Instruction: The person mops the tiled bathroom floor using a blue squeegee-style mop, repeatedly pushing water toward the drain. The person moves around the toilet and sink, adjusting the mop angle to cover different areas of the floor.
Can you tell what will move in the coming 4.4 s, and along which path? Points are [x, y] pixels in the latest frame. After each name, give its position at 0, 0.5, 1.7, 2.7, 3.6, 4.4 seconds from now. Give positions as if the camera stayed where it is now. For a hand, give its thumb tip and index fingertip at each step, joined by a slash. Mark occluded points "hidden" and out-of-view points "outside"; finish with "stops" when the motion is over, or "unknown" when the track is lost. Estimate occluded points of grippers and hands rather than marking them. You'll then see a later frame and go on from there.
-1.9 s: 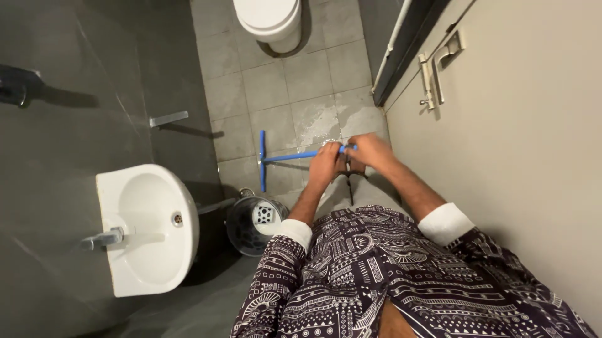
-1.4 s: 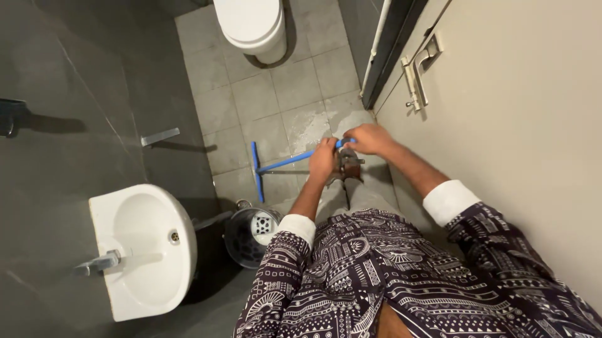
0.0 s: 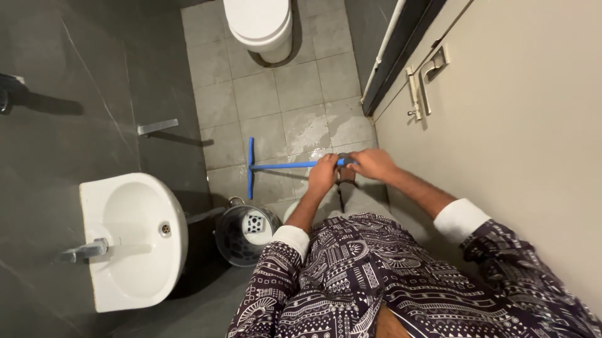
blue floor squeegee: [293, 165] [295, 162] [274, 168] [275, 161] [273, 170] [278, 170]
left hand: [337, 167]/[338, 161] [340, 164]/[345, 156] [312, 176]/[315, 172] [315, 169]/[316, 160] [316, 174]/[317, 166] [319, 173]/[323, 165]
right hand: [352, 167]/[352, 159] [357, 161]/[354, 152] [325, 180]/[326, 172] [325, 169]/[326, 160] [330, 175]/[329, 165] [334, 175]/[334, 164]

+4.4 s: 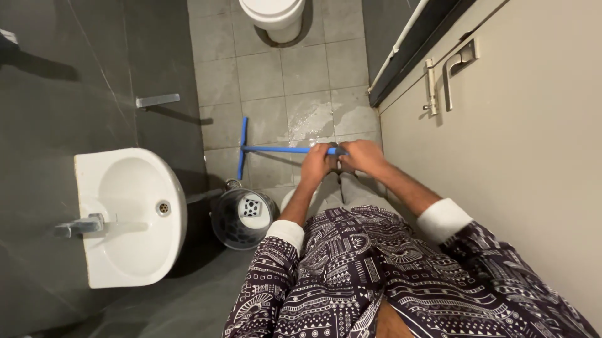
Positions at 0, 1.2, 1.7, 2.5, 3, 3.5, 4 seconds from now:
left hand: [327, 156]/[332, 148] [322, 161]/[326, 152] [324, 161]/[328, 153] [321, 167]/[328, 158] [324, 169]/[328, 161] [316, 170]/[320, 163] [320, 172]/[323, 164]
right hand: [343, 159]/[344, 148] [335, 163]/[338, 155] [337, 166]/[341, 155] [338, 173]/[340, 163] [339, 177]/[345, 171] [331, 179]/[332, 168] [335, 179]/[338, 170]

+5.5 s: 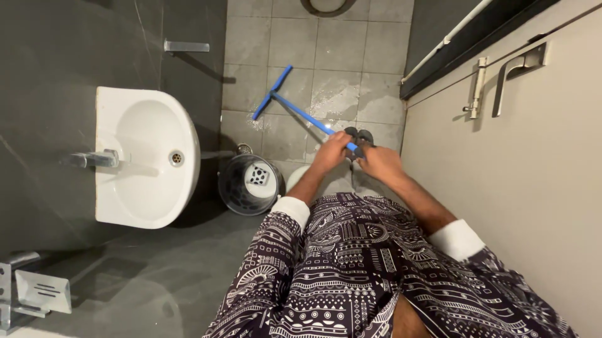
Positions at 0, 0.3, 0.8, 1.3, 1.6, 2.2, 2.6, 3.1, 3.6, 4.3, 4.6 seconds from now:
blue floor squeegee: [309, 117] [307, 114] [303, 112] [301, 116] [295, 111] [296, 135] [287, 141] [274, 152] [271, 155] [273, 166] [272, 159]
left hand: [345, 149]/[352, 143] [348, 143]/[353, 138] [339, 145]/[344, 139] [342, 142]/[346, 135] [341, 135]/[342, 130] [344, 146]/[342, 139] [338, 148]/[337, 140] [333, 154]/[331, 149] [338, 150]/[335, 143] [335, 154]/[330, 147] [335, 149]/[330, 143]
right hand: [360, 162]/[366, 153] [359, 157]/[365, 148] [353, 157]/[359, 151] [356, 151]/[363, 144] [356, 147]/[354, 133] [353, 159]/[349, 144] [347, 160]/[338, 143] [334, 165]/[327, 150] [333, 170]/[327, 153] [338, 161]/[325, 149] [339, 157]/[326, 146]

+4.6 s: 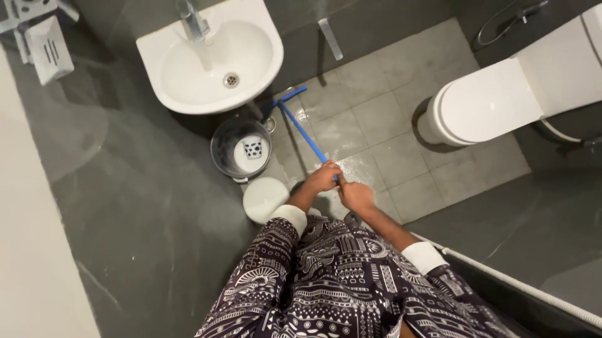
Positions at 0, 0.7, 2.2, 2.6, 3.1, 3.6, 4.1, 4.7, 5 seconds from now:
blue floor squeegee: [307, 138] [316, 126] [335, 142] [327, 134] [328, 134] [334, 137] [337, 135] [347, 134] [347, 139]
left hand: [338, 184]/[341, 177] [339, 175]/[341, 170] [360, 180]/[362, 179] [351, 182]/[352, 178] [346, 183]/[352, 167] [360, 182]/[360, 174] [360, 184]/[362, 176] [361, 184]/[363, 176] [361, 189]/[363, 181]
right hand: [341, 190]/[342, 176] [339, 180]/[343, 169] [363, 184]/[361, 178] [351, 189]/[353, 183] [350, 182]/[352, 176] [356, 183]/[359, 180] [354, 185]/[359, 177] [362, 185]/[366, 178] [359, 190]/[363, 187]

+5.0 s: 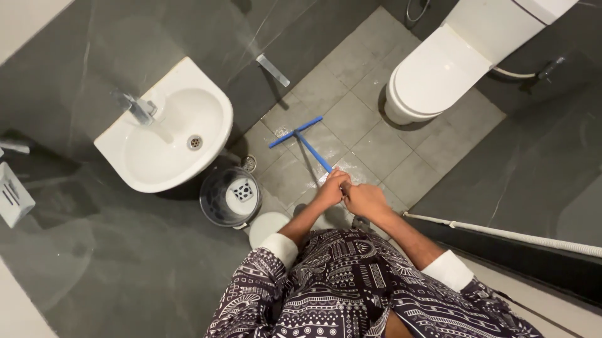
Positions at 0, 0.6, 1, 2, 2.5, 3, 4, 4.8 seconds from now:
blue floor squeegee: [317, 156] [326, 152] [316, 147] [315, 154] [311, 153] [300, 148] [307, 158] [297, 162]
left hand: [351, 194]/[349, 187] [356, 189]/[356, 180] [346, 189]/[345, 185] [350, 188]/[349, 186] [344, 193]/[343, 191] [337, 190]/[334, 187] [349, 193]/[344, 188] [342, 191]/[337, 188]
right hand: [345, 198]/[348, 193] [354, 190]/[357, 187] [346, 197]/[345, 185] [351, 199]/[349, 190] [344, 206]/[345, 197] [333, 200]/[334, 188] [344, 200]/[343, 193] [337, 200]/[335, 191]

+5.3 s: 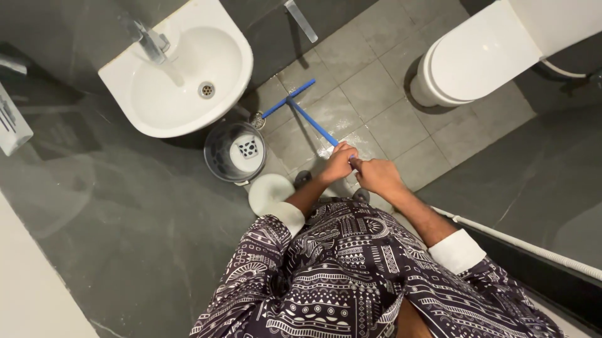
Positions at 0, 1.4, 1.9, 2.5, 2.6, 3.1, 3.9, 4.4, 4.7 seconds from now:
blue floor squeegee: [317, 127] [318, 129] [315, 127] [323, 136] [322, 136] [332, 141] [337, 140] [322, 127] [329, 132]
left hand: [359, 164]/[355, 160] [356, 174]/[353, 169] [357, 171]/[353, 166] [368, 180]/[361, 172] [366, 181]/[362, 175] [375, 182]/[374, 175] [378, 184]/[378, 178] [353, 168]/[352, 152] [354, 175]/[355, 151]
right hand: [357, 175]/[357, 166] [360, 187]/[354, 174] [359, 186]/[354, 172] [368, 191]/[363, 175] [370, 192]/[364, 179] [376, 194]/[374, 184] [380, 201]/[377, 187] [359, 183]/[355, 169] [374, 182]/[369, 167]

